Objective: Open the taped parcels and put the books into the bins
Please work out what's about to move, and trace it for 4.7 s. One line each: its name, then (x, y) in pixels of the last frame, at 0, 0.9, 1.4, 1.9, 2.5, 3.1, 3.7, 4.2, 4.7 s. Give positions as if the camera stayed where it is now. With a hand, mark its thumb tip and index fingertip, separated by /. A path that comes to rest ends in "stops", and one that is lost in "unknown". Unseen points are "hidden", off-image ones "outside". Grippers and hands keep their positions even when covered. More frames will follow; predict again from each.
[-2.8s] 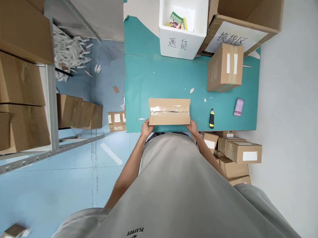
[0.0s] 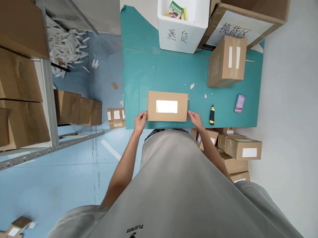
small taped cardboard parcel with one white label: (167, 106) (164, 103) (179, 102) (184, 101) (160, 104) (145, 103) (165, 105) (171, 101) (171, 98)
left hand: (147, 111)/(149, 112) (145, 101)/(145, 102) (182, 109)/(182, 104) (196, 117)/(196, 106) (142, 102)/(141, 104) (124, 102)/(128, 104) (149, 104)/(147, 100) (155, 117)/(153, 109) (154, 109)/(153, 105)
right hand: (187, 111)/(185, 116) (182, 100)/(182, 107) (201, 101)/(197, 105) unknown

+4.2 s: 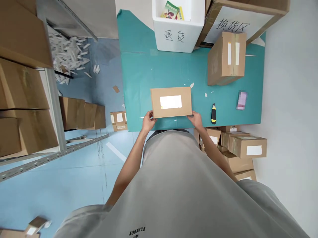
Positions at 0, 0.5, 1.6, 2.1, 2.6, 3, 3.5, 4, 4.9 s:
small taped cardboard parcel with one white label: (171, 102) (171, 99) (188, 101) (167, 102) (165, 101) (165, 101) (169, 101) stops
taped cardboard parcel with two white strips: (227, 58) (227, 58) (227, 58) (227, 58) (225, 63) (212, 66) (208, 54) stops
yellow and black utility knife: (214, 114) (214, 114) (214, 114) (214, 114) (214, 114) (214, 114) (214, 114) (208, 108) (158, 103)
left hand: (156, 119)/(154, 111) (155, 111)/(153, 107) (190, 112)/(191, 103) (156, 101)/(147, 95) (218, 86)/(213, 73) (210, 90)/(203, 78) (183, 84)/(175, 73) (164, 106)/(153, 91) (156, 107)/(156, 95)
right hand: (187, 115)/(186, 113) (188, 110)/(186, 110) (210, 100)/(206, 107) (199, 93)/(200, 93) (222, 71)/(236, 70) (209, 77)/(222, 77) (212, 85)/(220, 84) (206, 103)/(207, 103) (159, 104)/(162, 102)

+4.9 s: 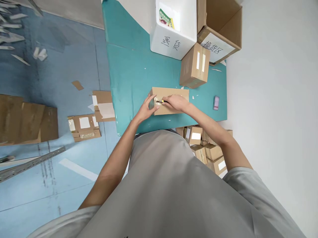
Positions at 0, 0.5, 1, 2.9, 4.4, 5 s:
small taped cardboard parcel with one white label: (170, 101) (169, 100) (167, 101) (179, 101) (183, 101) (178, 101)
yellow and black utility knife: (164, 102) (162, 100) (183, 98) (202, 98) (181, 113) (179, 111)
right hand: (162, 103)/(163, 102) (162, 100)/(161, 99) (183, 99)/(180, 100) (196, 99)/(196, 100) (179, 114)/(178, 109) (181, 116)/(177, 113)

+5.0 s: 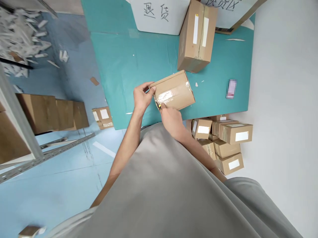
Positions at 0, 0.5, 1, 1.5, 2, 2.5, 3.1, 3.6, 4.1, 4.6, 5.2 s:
small taped cardboard parcel with one white label: (172, 91) (173, 92) (172, 93) (172, 93) (171, 91) (170, 92) (170, 91) (172, 91) (166, 97) (147, 103) (169, 100)
yellow and black utility knife: (160, 107) (175, 114) (196, 102) (193, 96) (194, 97) (194, 96) (193, 94) (193, 98) (185, 101) (179, 103) (195, 94)
left hand: (158, 87)/(155, 83) (158, 85)/(153, 82) (189, 94)/(189, 87) (191, 94)/(190, 86) (192, 94)/(191, 86) (191, 93)/(190, 87) (191, 93)/(189, 87) (189, 93)/(187, 84) (181, 102)/(179, 88) (135, 113)/(131, 98) (151, 108)/(148, 96)
right hand: (166, 112)/(164, 108) (180, 117)/(176, 108) (196, 101)/(192, 98) (193, 97)/(193, 93) (194, 97)/(195, 93) (194, 96)/(195, 91) (193, 95)/(195, 87) (194, 102)/(193, 101) unknown

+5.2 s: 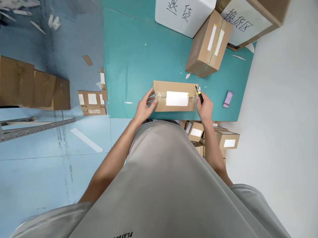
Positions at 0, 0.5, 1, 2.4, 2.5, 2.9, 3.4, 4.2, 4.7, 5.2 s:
small taped cardboard parcel with one white label: (175, 97) (174, 94) (174, 93) (180, 98) (178, 95) (167, 91) (181, 92) (184, 92) (183, 93) (184, 95)
yellow and black utility knife: (200, 97) (166, 94) (166, 91) (207, 104) (212, 103) (194, 107) (203, 98) (175, 105) (172, 104) (174, 117)
left hand: (157, 101)/(154, 89) (159, 100)/(157, 89) (158, 99)/(156, 89) (173, 91)/(164, 80) (170, 90)/(161, 79) (148, 88)/(139, 81) unknown
right hand: (198, 96)/(197, 93) (166, 96)/(166, 94) (169, 92)/(166, 94) (213, 105)/(208, 105) (214, 104)/(211, 103) (187, 99)/(188, 103) (197, 96)/(198, 101) (172, 105)/(173, 99) (172, 107)/(171, 104) (174, 116)/(173, 115)

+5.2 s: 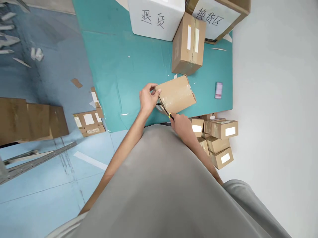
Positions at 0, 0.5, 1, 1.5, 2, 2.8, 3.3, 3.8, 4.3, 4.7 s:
yellow and black utility knife: (171, 117) (202, 96) (195, 99) (195, 99) (194, 100) (193, 105) (193, 100) (194, 107) (197, 100) (205, 98)
left hand: (161, 89)/(158, 85) (160, 85)/(154, 79) (177, 94)/(178, 87) (178, 94)/(178, 87) (180, 95)/(179, 88) (182, 96)/(181, 89) (180, 96)/(180, 89) (179, 97)/(179, 91) (180, 96)/(178, 89) (180, 95)/(177, 88)
right hand: (170, 117)/(170, 116) (198, 94)/(194, 95) (193, 101)/(189, 99) (193, 101)/(191, 97) (192, 101)/(191, 98) (193, 106)/(191, 106) (192, 102)/(192, 97) (194, 110)/(192, 106) (197, 101)/(199, 98) (191, 100)/(186, 95)

